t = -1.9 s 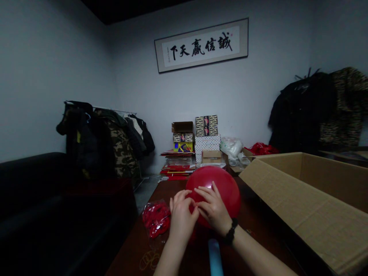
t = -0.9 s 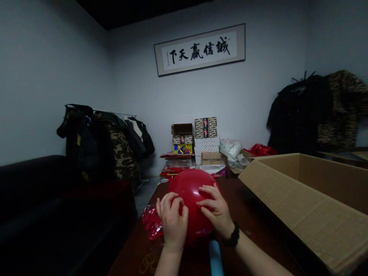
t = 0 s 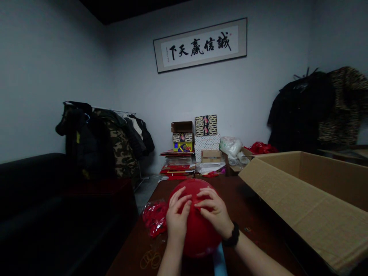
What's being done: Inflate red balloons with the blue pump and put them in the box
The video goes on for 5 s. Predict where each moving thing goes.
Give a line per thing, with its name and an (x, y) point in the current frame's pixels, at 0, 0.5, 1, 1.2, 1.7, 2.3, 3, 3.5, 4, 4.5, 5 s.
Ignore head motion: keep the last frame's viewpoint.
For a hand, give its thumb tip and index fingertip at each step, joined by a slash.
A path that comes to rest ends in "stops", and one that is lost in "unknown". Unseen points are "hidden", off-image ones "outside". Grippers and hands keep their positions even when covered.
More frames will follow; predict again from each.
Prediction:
large inflated red balloon: (195, 218) (187, 223) (189, 222) (188, 222) (184, 218) (205, 206) (206, 211) (204, 196) (210, 198) (197, 226) (200, 207)
left hand: (189, 201)/(192, 198) (198, 211)/(202, 202) (196, 207)/(201, 206) (197, 206)/(203, 205) (194, 206)/(198, 205) (198, 205)/(201, 206) (195, 201)/(198, 202) (197, 202)/(198, 201) (191, 202)/(195, 204) (194, 201)/(196, 203) (203, 199)/(207, 197)
right hand: (200, 208)/(197, 208) (198, 208)/(199, 210) (198, 209)/(198, 209) (199, 204)/(199, 208) (209, 200)/(208, 205) (215, 186)/(215, 191) (200, 203)/(197, 199) (201, 201)/(199, 199) (200, 203)/(197, 203) (202, 202)/(200, 202) (209, 198)/(204, 193)

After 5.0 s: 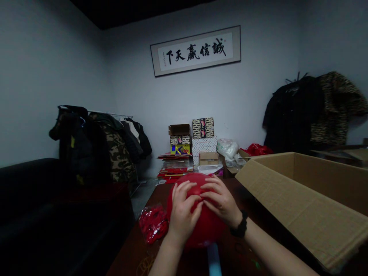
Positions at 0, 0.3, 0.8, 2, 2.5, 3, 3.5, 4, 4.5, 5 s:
large inflated red balloon: (197, 210) (204, 192) (256, 149) (327, 176) (334, 186) stops
blue hand pump: (214, 259) (214, 259) (214, 259) (214, 259) (214, 259) (214, 259) (210, 256) (216, 251) (218, 256) (219, 251)
left hand: (199, 202)/(203, 200) (221, 197)/(226, 195) (283, 172)/(282, 174) (312, 201)/(315, 196) (246, 222)/(252, 217) (194, 261)/(200, 253) (188, 248)/(189, 243) (190, 240)/(194, 238) (190, 240)/(194, 237) (195, 239)/(201, 239)
right hand: (205, 201)/(200, 196) (226, 195)/(221, 193) (286, 171)/(279, 169) (355, 185)/(346, 169) (280, 216)/(271, 197) (223, 261)/(223, 243) (210, 260)/(218, 250) outside/(224, 259) outside/(220, 264) outside/(220, 260)

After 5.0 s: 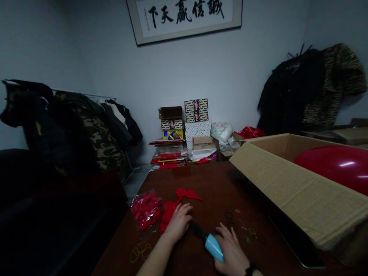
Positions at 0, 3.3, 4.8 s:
blue hand pump: (214, 248) (207, 236) (204, 232)
left hand: (189, 223)/(194, 222) (194, 210)/(194, 210) (193, 209)/(196, 207)

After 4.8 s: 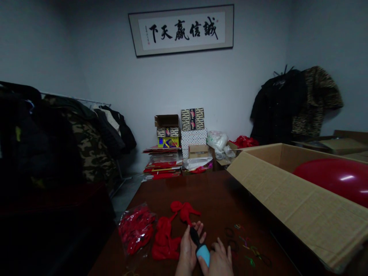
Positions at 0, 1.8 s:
right hand: (204, 254)/(208, 256) (205, 264)/(208, 261)

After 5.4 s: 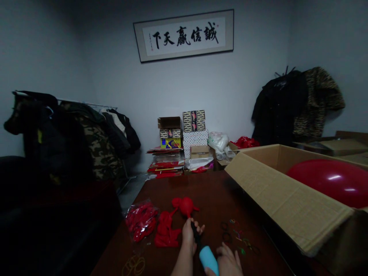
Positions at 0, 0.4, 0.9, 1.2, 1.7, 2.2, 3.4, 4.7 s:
blue hand pump: (208, 260) (200, 247) (204, 250) (208, 255) (208, 245) (210, 239) (210, 256) (206, 251)
small red balloon: (186, 206) (184, 196) (173, 182) (167, 177) (178, 180) (184, 182) (165, 181) (167, 186)
left hand: (192, 216)/(192, 221) (188, 205)/(188, 210) (179, 192)/(179, 196) (175, 186)/(174, 189) (185, 191)/(185, 194) (191, 195)/(192, 195) (174, 188)/(174, 193) (177, 194)/(177, 199)
right hand: (209, 267)/(213, 263) (198, 246)/(205, 239) (206, 263)/(210, 253) (212, 272)/(212, 262) (208, 246)/(210, 242) (206, 231)/(209, 232) (210, 274)/(216, 257) (206, 260)/(212, 253)

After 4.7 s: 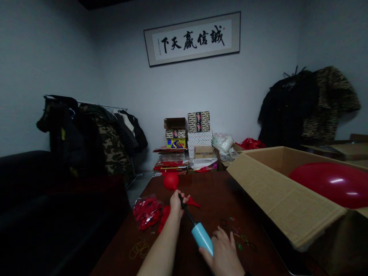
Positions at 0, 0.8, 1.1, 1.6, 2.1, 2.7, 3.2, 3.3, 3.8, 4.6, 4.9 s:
blue hand pump: (203, 240) (206, 251) (205, 238) (207, 238) (211, 237) (213, 236) (209, 234) (210, 235) (205, 233) (204, 246) (203, 236)
small red balloon: (171, 181) (174, 181) (185, 182) (182, 181) (180, 185) (184, 186) (185, 188) (187, 188) (183, 189) (167, 179) (176, 182)
left hand: (179, 189)/(179, 193) (180, 192)/(181, 196) (189, 195)/(191, 199) (189, 195)/(191, 197) (191, 198)/(191, 196) (193, 201)/(195, 198) (194, 198)/(195, 199) (194, 196)/(195, 200) (191, 193)/(192, 198) (174, 185)/(173, 187) (185, 190)/(186, 194)
right hand: (203, 246)/(209, 243) (206, 252)/(209, 252) (203, 229)/(205, 233) (204, 225)/(204, 236) (208, 226)/(209, 231) (210, 232)/(214, 239) (208, 233)/(213, 230) (207, 233)/(213, 232) (203, 233)/(208, 230) (204, 261)/(208, 253) (199, 237)/(204, 231)

